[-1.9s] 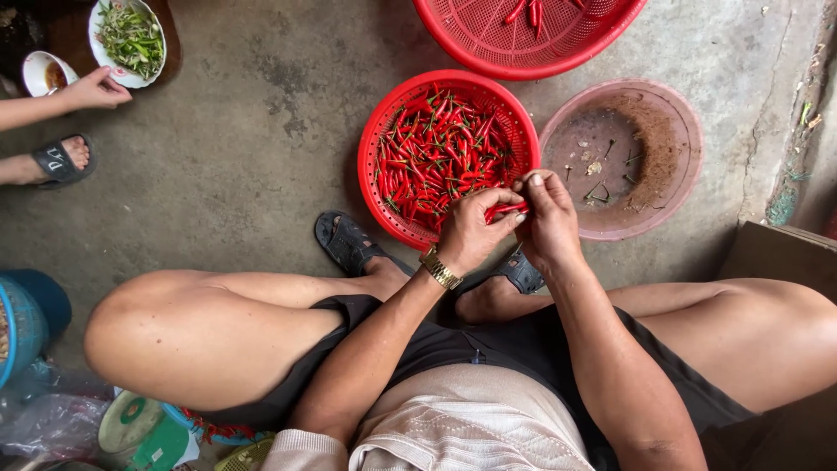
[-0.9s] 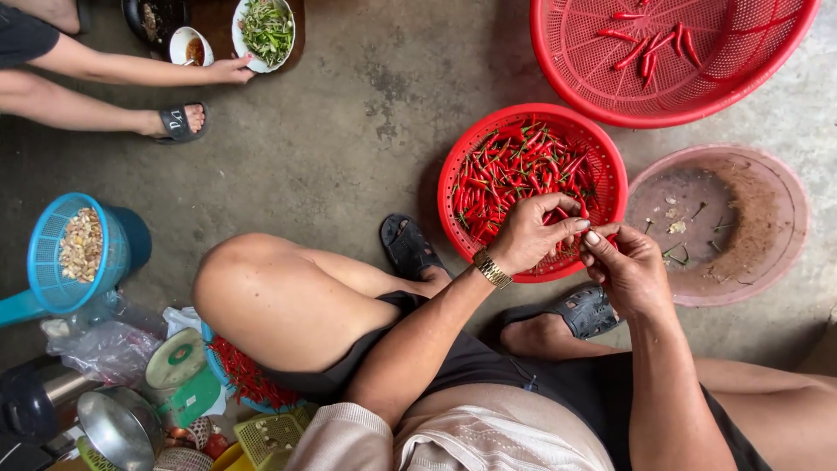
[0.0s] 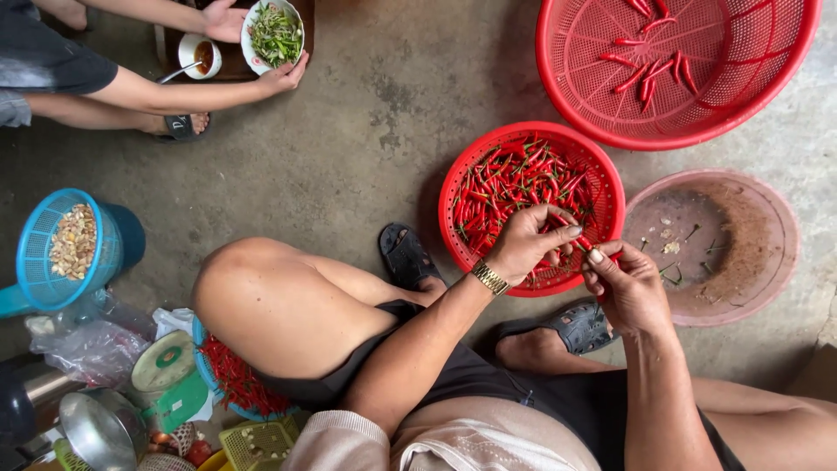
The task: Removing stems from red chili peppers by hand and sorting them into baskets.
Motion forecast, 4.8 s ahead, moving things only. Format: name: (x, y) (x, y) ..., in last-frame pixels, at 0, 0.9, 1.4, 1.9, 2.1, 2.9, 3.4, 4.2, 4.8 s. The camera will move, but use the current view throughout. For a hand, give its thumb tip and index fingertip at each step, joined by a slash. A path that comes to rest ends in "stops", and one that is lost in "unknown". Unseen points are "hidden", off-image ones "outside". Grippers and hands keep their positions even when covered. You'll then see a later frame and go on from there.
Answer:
small bunch of red chilies: (575, 239) (581, 238) (552, 235) (553, 240) (554, 243) (585, 246) (573, 229) (583, 235) (587, 252)
left hand: (577, 229)/(575, 223) (584, 235)/(579, 229) (563, 207)/(564, 207) (563, 210)/(566, 224) (563, 216)/(565, 230) (598, 253)/(595, 244) (590, 231)/(588, 227) (594, 241)/(598, 237) (601, 256)/(594, 255)
right hand: (592, 249)/(595, 253) (592, 248)/(594, 250) (670, 239)/(657, 239) (746, 258)/(718, 254) (723, 249)/(705, 247) (644, 238)/(630, 227) (600, 246)/(602, 241) (611, 243)/(606, 252) (618, 240)/(627, 211)

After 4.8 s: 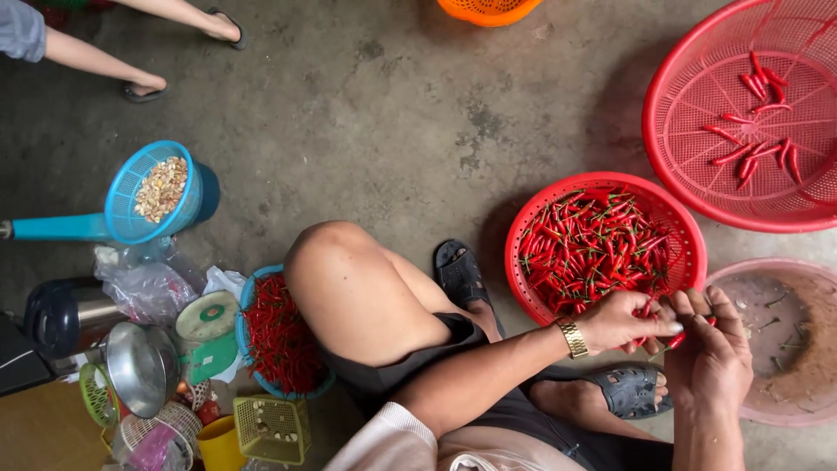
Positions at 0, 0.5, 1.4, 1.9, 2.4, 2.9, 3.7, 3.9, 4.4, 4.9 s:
small red colander full of chilies: (605, 256) (605, 256) (605, 256) (605, 256) (605, 256) (605, 256) (605, 256) (605, 256) (605, 276) (595, 277)
small bunch of red chilies: (660, 321) (655, 314) (648, 295) (671, 327) (672, 336) (682, 321) (687, 316) (781, 217) hidden hidden
left hand: (671, 329)/(661, 326) (657, 334)/(659, 322) (645, 290)/(645, 293) (713, 350)/(697, 333) (641, 260)/(637, 273) (671, 340)/(665, 321) (686, 297)/(678, 309) (764, 265)/(758, 236) (527, 236)/(520, 215) (516, 243)/(509, 230)
right hand: (696, 318)/(712, 292) (683, 322)/(691, 304) (667, 322)/(658, 322) (639, 327)/(637, 328) (685, 315)/(668, 305) (748, 334)/(696, 291) (706, 330)/(699, 327) (746, 346)/(749, 347) (654, 341)/(690, 331) (673, 354)/(681, 354)

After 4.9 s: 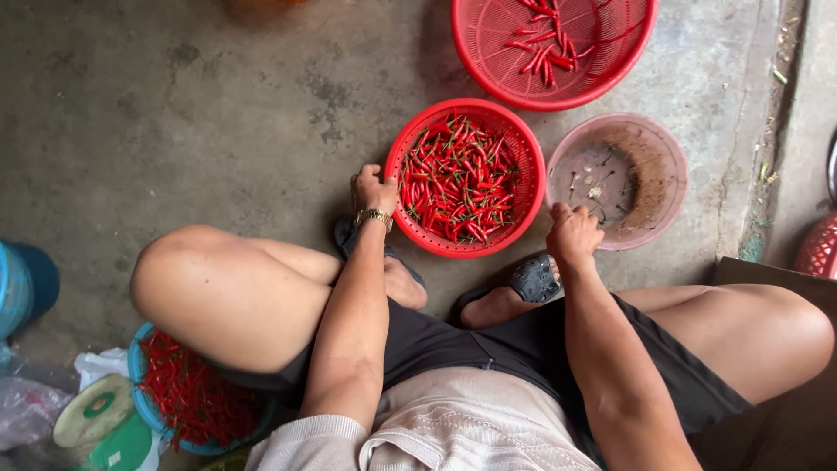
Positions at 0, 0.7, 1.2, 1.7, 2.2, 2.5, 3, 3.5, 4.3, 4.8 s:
small red colander full of chilies: (466, 178) (459, 165) (456, 174) (458, 151) stops
handful of red chilies with stems: hidden hidden (450, 167) (494, 170) (493, 203) (517, 191) (508, 194) (501, 210) (492, 207) (502, 199)
left hand: (391, 179)/(381, 172) (412, 173)/(401, 163) (407, 157)/(396, 147) (443, 152)/(442, 146) (476, 170)/(478, 165) (492, 156)/(494, 154) (492, 162)/(495, 159) (474, 160)/(472, 158) (472, 162)/(467, 166) (465, 141)/(459, 149)
right hand: (549, 214)/(556, 212) (455, 177)/(458, 123) (440, 189)/(445, 168) (483, 168)/(486, 165) (492, 176)/(490, 178) (514, 175)/(508, 177) (509, 174)/(504, 174) (497, 180)/(493, 180) (482, 187)/(481, 193) (498, 174)/(492, 180)

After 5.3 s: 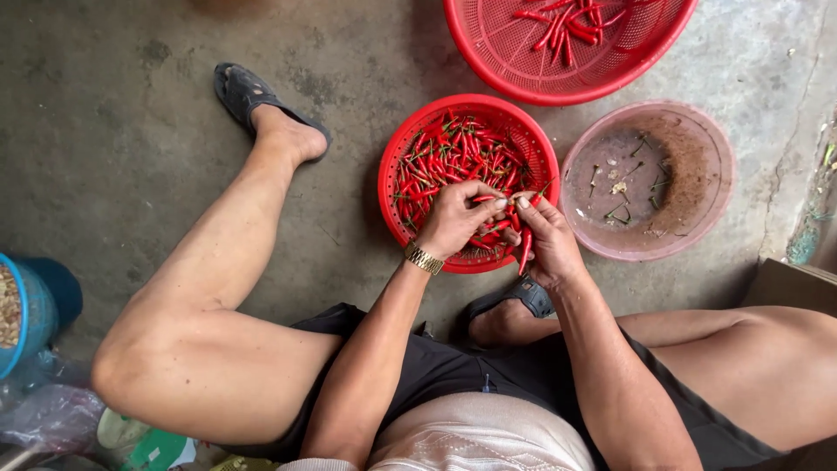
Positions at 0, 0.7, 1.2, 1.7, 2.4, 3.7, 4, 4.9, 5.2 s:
handful of red chilies with stems: (526, 233) (500, 239) (513, 244) (500, 246) (510, 241) (510, 236) (515, 236) (524, 231) (514, 228)
bunch of destemmed red chilies: (484, 199) (455, 208) (471, 209) (473, 211) (455, 197) (466, 206) (470, 207) (486, 195) (472, 197)
left hand: (501, 207)/(501, 199) (482, 203)/(470, 217) (479, 194)/(477, 208) (493, 217)/(493, 214) (480, 201)/(484, 197) (488, 206)/(485, 208) (488, 208)/(488, 215) (517, 197)/(513, 186) (502, 198)/(498, 196)
right hand: (522, 201)/(516, 199) (484, 228)/(483, 231) (492, 224)/(492, 227) (480, 234)/(482, 239) (509, 208)/(500, 209) (500, 219)/(503, 211) (504, 216)/(508, 213) (526, 207)/(521, 205) (519, 209)/(514, 204)

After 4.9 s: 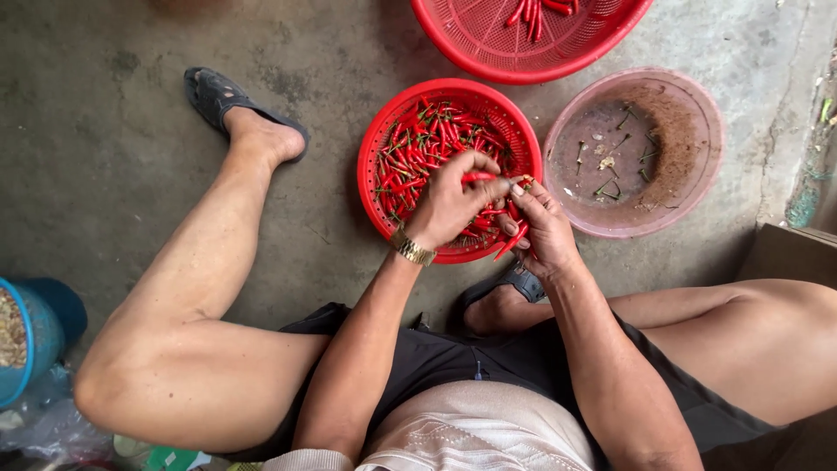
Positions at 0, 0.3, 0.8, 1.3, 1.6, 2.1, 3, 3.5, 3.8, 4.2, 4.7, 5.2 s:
handful of red chilies with stems: (517, 213) (506, 211) (512, 207) (511, 201) (503, 219) (500, 218) (510, 207) (500, 222) (531, 204) (533, 206) (532, 199) (543, 202)
bunch of destemmed red chilies: (476, 178) (461, 181) (516, 48) (537, 11) hidden hidden hidden hidden hidden hidden hidden hidden
few destemmed red chilies: hidden hidden hidden hidden hidden (469, 192) (471, 189) (466, 188) (457, 202) (469, 196) (500, 192) (462, 202)
left hand: (506, 179)/(502, 167) (491, 181)/(487, 179) (539, 111)/(502, 34) (499, 218)/(497, 204) (471, 183)/(466, 178) (473, 184)/(469, 183) (485, 186)/(481, 184) (473, 174)/(470, 178) (461, 182)/(465, 178) (488, 194)/(486, 196) (550, 196)/(534, 190) (469, 177)/(472, 179)
right hand: (517, 189)/(512, 186) (510, 191)/(504, 187) (517, 184)/(507, 182) (507, 193)/(499, 185) (501, 199)/(494, 191) (486, 202)/(484, 203) (509, 187)/(507, 189) (487, 206)/(490, 204) (541, 172)/(534, 171) (542, 169)/(536, 169) (526, 169)/(525, 173) (554, 158)/(546, 169)

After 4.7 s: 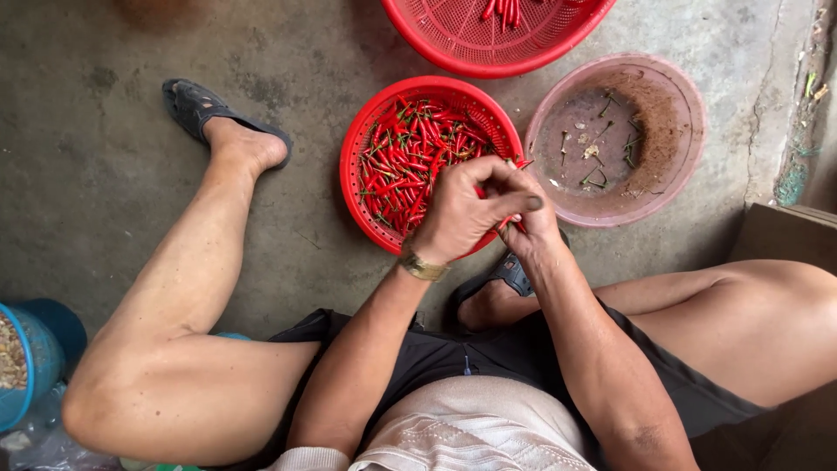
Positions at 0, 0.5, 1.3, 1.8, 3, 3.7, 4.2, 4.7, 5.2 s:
handful of red chilies with stems: (518, 196) (529, 199) (493, 201) (493, 204) (492, 198) (545, 182) (622, 184) (638, 189) (621, 201)
few destemmed red chilies: (481, 191) (449, 203) (438, 190) (456, 174) (447, 176) (458, 187) (611, 154) (639, 136) (535, 9)
left hand: (531, 192)/(515, 187) (454, 177)/(457, 179) (463, 187)/(462, 183) (495, 182)/(476, 174) (464, 181)/(457, 178) (460, 157)/(466, 156) (620, 168)/(613, 157) (652, 147)/(638, 142) (574, 13)/(550, 8)
right hand: (510, 166)/(509, 171) (536, 154)/(530, 165) (483, 188)/(488, 188) (483, 192)/(491, 186) (483, 193)/(484, 190) (536, 168)/(530, 166) (603, 166)/(600, 176) (633, 182)/(630, 185) (647, 170)/(632, 160)

